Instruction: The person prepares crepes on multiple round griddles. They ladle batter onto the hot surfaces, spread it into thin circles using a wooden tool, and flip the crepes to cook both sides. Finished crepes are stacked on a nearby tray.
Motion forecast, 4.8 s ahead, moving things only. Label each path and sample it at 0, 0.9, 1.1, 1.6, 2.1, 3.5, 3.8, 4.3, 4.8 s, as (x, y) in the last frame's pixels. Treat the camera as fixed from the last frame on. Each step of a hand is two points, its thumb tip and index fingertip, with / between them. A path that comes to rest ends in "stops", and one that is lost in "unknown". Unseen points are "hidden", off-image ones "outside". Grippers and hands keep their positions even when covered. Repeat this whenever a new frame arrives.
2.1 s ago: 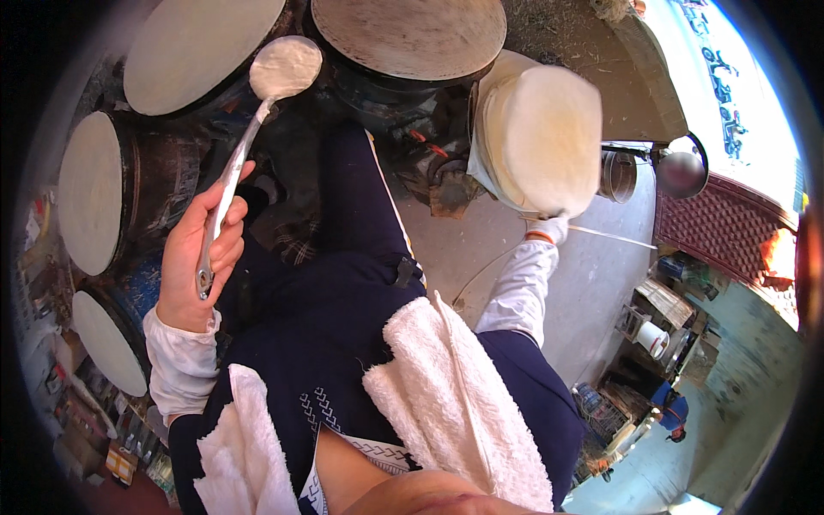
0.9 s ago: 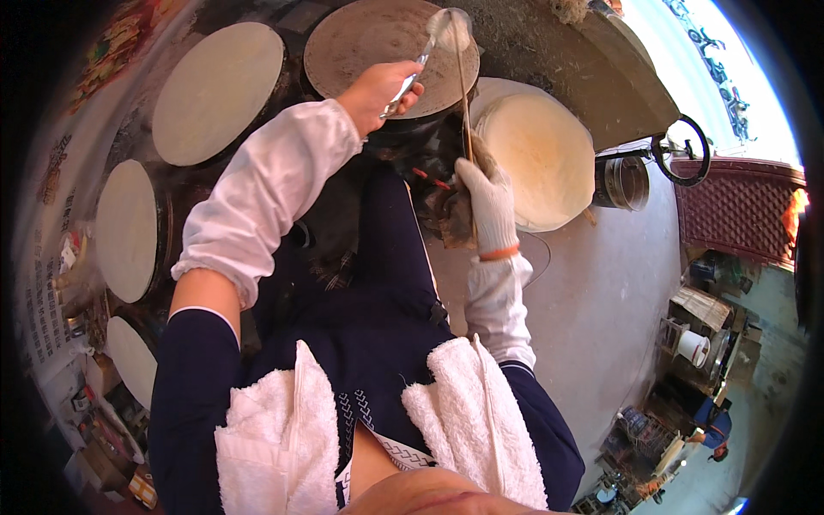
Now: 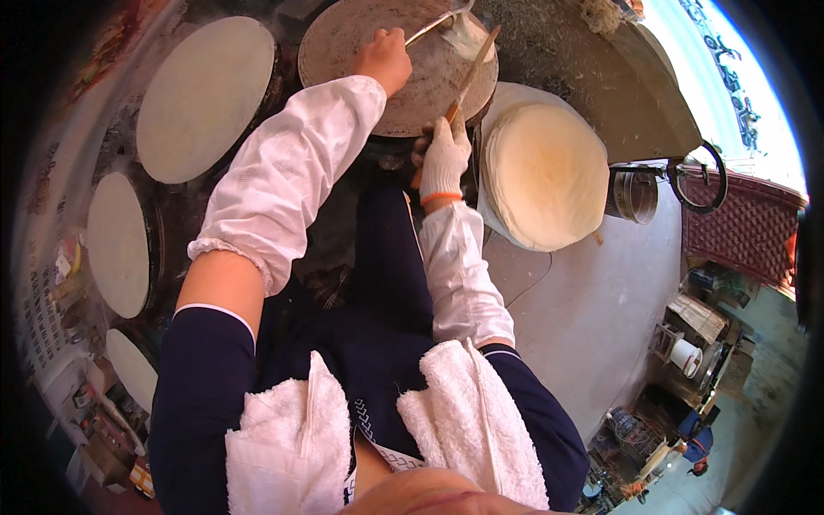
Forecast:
metal ladle: (438, 21) (331, 70) (258, 95) (232, 231) (213, 258) (221, 248) (223, 246) (218, 250) (216, 252)
long wooden-handled spreader: (461, 98) (460, 85) (441, 59) (404, 40) (394, 43) (434, 68) (361, 105) (306, 101) (395, 141)
left hand: (401, 51)/(393, 42) (331, 140)/(317, 155) (277, 173)/(262, 196) (249, 284)/(249, 283) (241, 304)/(243, 299) (248, 299)/(250, 294) stops
right hand: (440, 122)/(445, 109) (443, 122)/(460, 106) (437, 93)/(442, 80) (403, 68)/(409, 54) (410, 75)/(413, 59) (447, 108)/(446, 95) (369, 144)/(370, 128) (302, 137)/(306, 121) (370, 172)/(368, 169)

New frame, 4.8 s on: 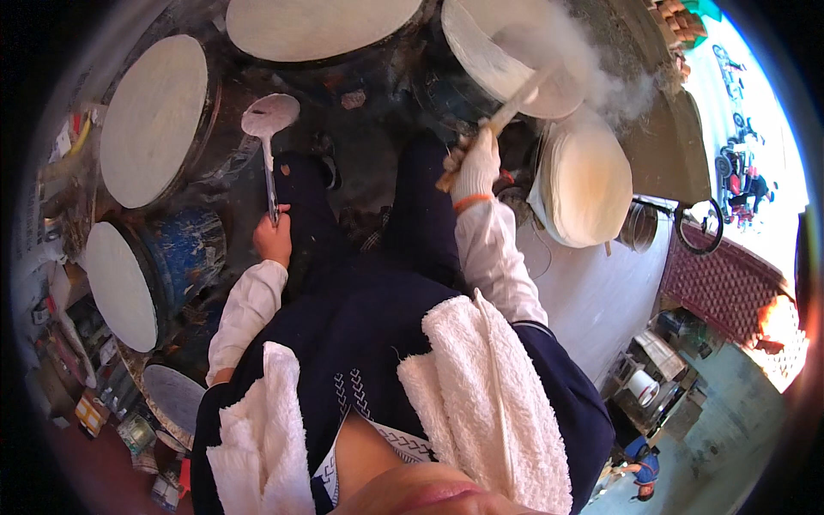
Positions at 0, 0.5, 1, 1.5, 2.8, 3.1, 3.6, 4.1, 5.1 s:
metal ladle: (268, 157) (277, 146) (306, 133) (306, 131) (302, 124) (324, 100) (368, 95) (383, 73) (441, 40)
long wooden-handled spreader: (507, 111) (535, 135) (550, 138) (574, 111) (545, 78) (525, 103) (563, 83) (515, 90) (508, 72)
left hand: (283, 214)/(287, 208) (289, 207)/(291, 202) (306, 197)/(307, 192) (306, 195)/(307, 191) (309, 194)/(310, 189) (325, 184)/(332, 199) (342, 170)/(355, 154) (364, 130)/(374, 121) (443, 53)/(458, 63)
right hand: (478, 127)/(471, 125) (520, 167)/(511, 159) (541, 177)/(539, 162) (565, 140)/(576, 128) (539, 109)/(552, 95) (511, 141)/(526, 122) (546, 95)/(556, 84) (514, 119)/(522, 105) (500, 106)/(513, 86)

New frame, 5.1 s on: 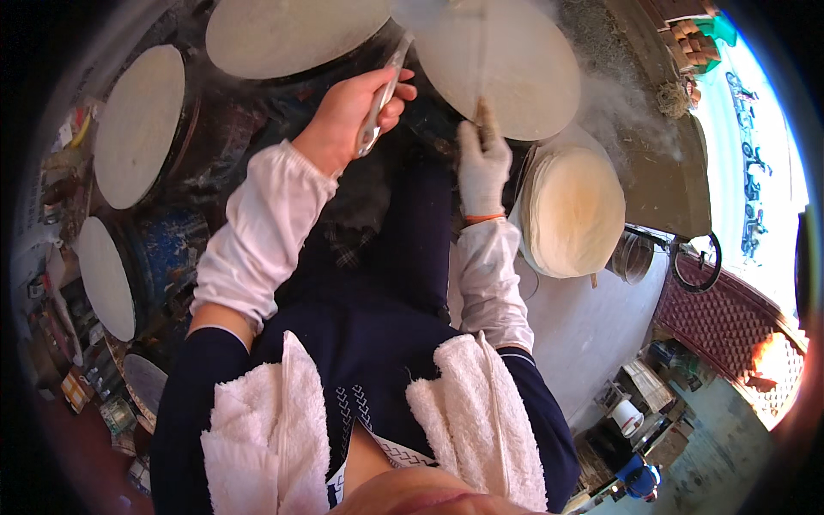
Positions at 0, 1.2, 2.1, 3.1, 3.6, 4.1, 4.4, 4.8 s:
metal ladle: (399, 54) (207, 443) (378, 485) (402, 420) (388, 433) outside (402, 503) outside
long wooden-handled spreader: (483, 88) (164, 224) (222, 433) (347, 446) (370, 462) outside (357, 488) (193, 437)
left hand: (399, 68)/(418, 78) (231, 453)/(222, 434) (394, 479)/(383, 470) (416, 417)/(420, 415) (387, 424)/(381, 422) outside (411, 503)/(402, 498) outside
right hand: (471, 124)/(489, 103) (230, 247)/(212, 223) (234, 411)/(230, 415) (344, 447)/(346, 439) (373, 463)/(374, 463) (361, 514)/outside (343, 473)/(343, 477) (206, 431)/(197, 423)

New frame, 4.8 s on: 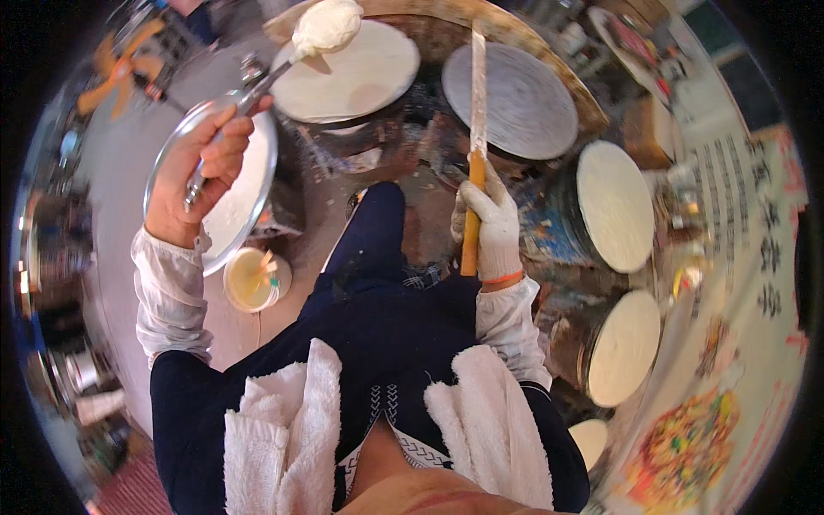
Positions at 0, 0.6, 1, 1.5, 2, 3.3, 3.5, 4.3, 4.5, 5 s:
metal ladle: (277, 73) (540, 51) (528, 82) (492, 34) (392, 168) (383, 180) (383, 180) (376, 182) stops
long wooden-handled spreader: (478, 144) (577, 184) (565, 162) (548, 147) (568, 150) (565, 120) (541, 106) (513, 114) (542, 105) (539, 142)
left hand: (230, 105)/(268, 99) (543, 49)/(544, 60) (498, 107)/(510, 88) (500, 44)/(496, 41) (371, 213)/(358, 226) (364, 221)/(365, 222) stops
right hand: (469, 188)/(476, 160) (565, 215)/(572, 201) (549, 175)/(554, 168) (532, 156)/(536, 150) (548, 164)/(560, 162) (556, 137)/(562, 136) (539, 120)/(543, 122) (531, 140)/(530, 129) (543, 113)/(546, 106) (545, 157)/(545, 147)

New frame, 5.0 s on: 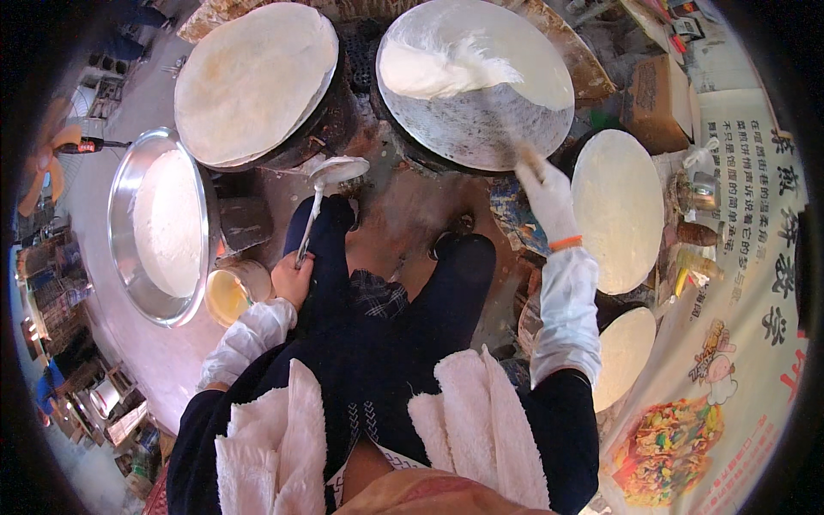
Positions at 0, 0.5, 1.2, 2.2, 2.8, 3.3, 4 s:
metal ladle: (315, 206) (314, 204) (302, 201) (312, 199) (334, 191) stops
long wooden-handled spreader: (515, 139) (452, 130) (373, 82) (488, 181) (470, 187) (522, 165) (529, 134)
left hand: (308, 260)/(309, 259) (305, 258)/(306, 255) (299, 257)/(302, 254) (308, 252)/(307, 254) (323, 245)/(313, 253) stops
right hand: (523, 162)/(524, 143) (450, 171)/(454, 150) (371, 96)/(357, 108) (469, 210)/(461, 210) (479, 231)/(479, 211) (511, 195)/(532, 174) (512, 160)/(518, 153)

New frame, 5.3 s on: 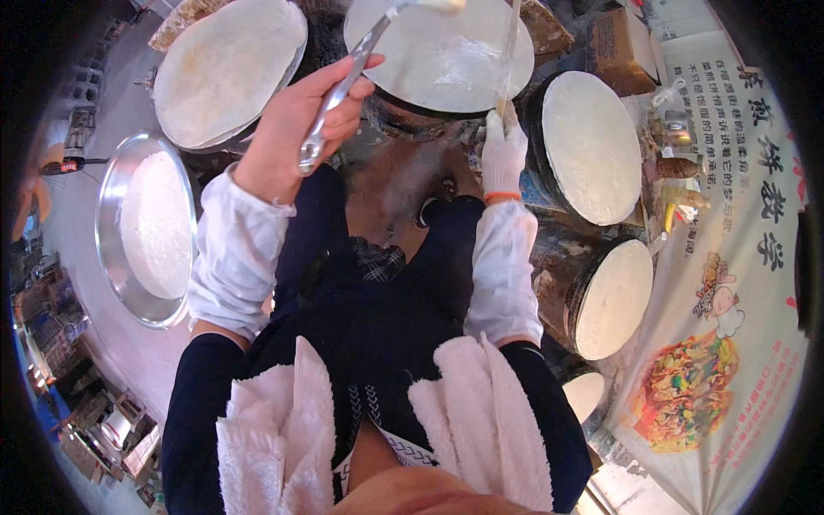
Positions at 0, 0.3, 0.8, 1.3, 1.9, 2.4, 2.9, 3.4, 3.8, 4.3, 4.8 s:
metal ladle: (371, 41) (344, 60) (199, 259) (160, 286) (276, 204) (455, 259) (488, 289) (481, 301) (416, 276) (173, 188) (235, 41)
long wooden-handled spreader: (506, 80) (460, 93) (315, 98) (185, 152) (669, 255) outside (264, 458) (356, 499) (581, 333) (402, 189) (286, 66)
thin round crepe: (229, 70) (229, 70) (229, 70) (221, 74) (524, 174) outside (322, 472) (336, 484) hidden hidden hidden
left hand: (362, 62)/(392, 65) (331, 76)/(359, 77) (197, 292)/(214, 277) (171, 318)/(180, 301) (261, 241)/(285, 231) (399, 248)/(423, 250) (450, 271)/(466, 270) (430, 288)/(448, 287) (363, 296)/(393, 290) (172, 215)/(190, 199) (240, 74)/(241, 71)
right hand: (476, 118)/(482, 102) (452, 114)/(465, 99) (325, 140)/(330, 126) (217, 128)/(219, 121) (614, 266)/(613, 262) outside (295, 455)/(291, 452) (361, 479)/(360, 474) (530, 353)/(560, 348) (411, 238)/(411, 199) (300, 93)/(299, 70)

